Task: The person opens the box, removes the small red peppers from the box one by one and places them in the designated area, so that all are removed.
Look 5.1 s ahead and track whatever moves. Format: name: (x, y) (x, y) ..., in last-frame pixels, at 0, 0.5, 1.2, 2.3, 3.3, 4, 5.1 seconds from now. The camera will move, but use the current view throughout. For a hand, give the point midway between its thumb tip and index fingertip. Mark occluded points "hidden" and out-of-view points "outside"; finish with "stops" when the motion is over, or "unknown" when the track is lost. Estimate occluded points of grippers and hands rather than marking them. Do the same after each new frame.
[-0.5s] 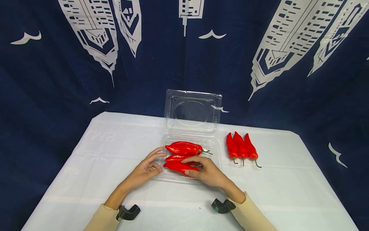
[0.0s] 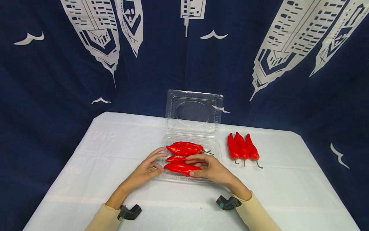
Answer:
red pepper: (183, 168) (183, 169) (185, 165) (202, 146) (218, 142) (248, 139) (267, 148)
right hand: (192, 167) (191, 170) (192, 167) (205, 148) (219, 141) (247, 135) (266, 138)

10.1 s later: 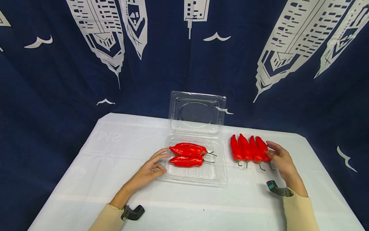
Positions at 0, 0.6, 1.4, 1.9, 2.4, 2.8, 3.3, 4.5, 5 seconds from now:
right hand: (271, 148) (272, 145) (269, 143) (267, 141) (265, 141) (261, 140) (247, 140) (212, 147) (199, 144)

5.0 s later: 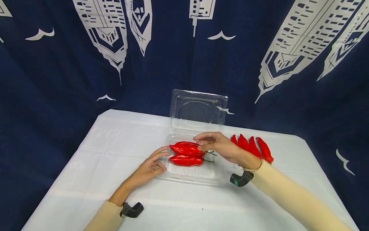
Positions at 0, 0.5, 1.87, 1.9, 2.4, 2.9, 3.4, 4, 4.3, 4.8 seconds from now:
red pepper: (187, 148) (186, 150) (185, 159) (185, 159) (186, 158) (187, 160) (187, 161) (190, 157) (191, 156) (197, 155)
red pepper: (187, 160) (187, 160) (185, 170) stops
right hand: (200, 143) (194, 148) (191, 159) (191, 160) (189, 160) (188, 161) (188, 163) (191, 159) (193, 158) (196, 156)

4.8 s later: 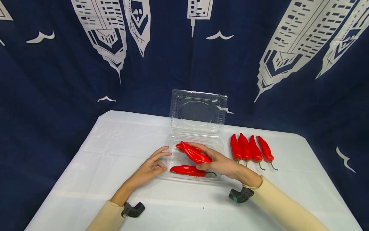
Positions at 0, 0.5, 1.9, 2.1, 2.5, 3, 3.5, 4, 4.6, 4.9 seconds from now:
red pepper: (197, 155) (203, 156) (234, 165) (238, 168) (239, 172) (238, 178) stops
right hand: (196, 156) (203, 156) (232, 160) (236, 161) (237, 165) (236, 171) (235, 175) stops

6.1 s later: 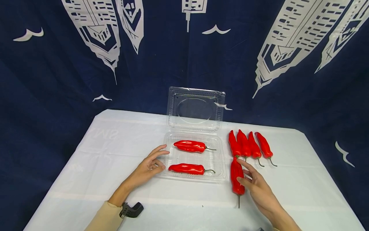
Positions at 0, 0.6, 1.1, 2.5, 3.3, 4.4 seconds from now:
right hand: (241, 169) (238, 169) (228, 167) (198, 165) (191, 165) (188, 166)

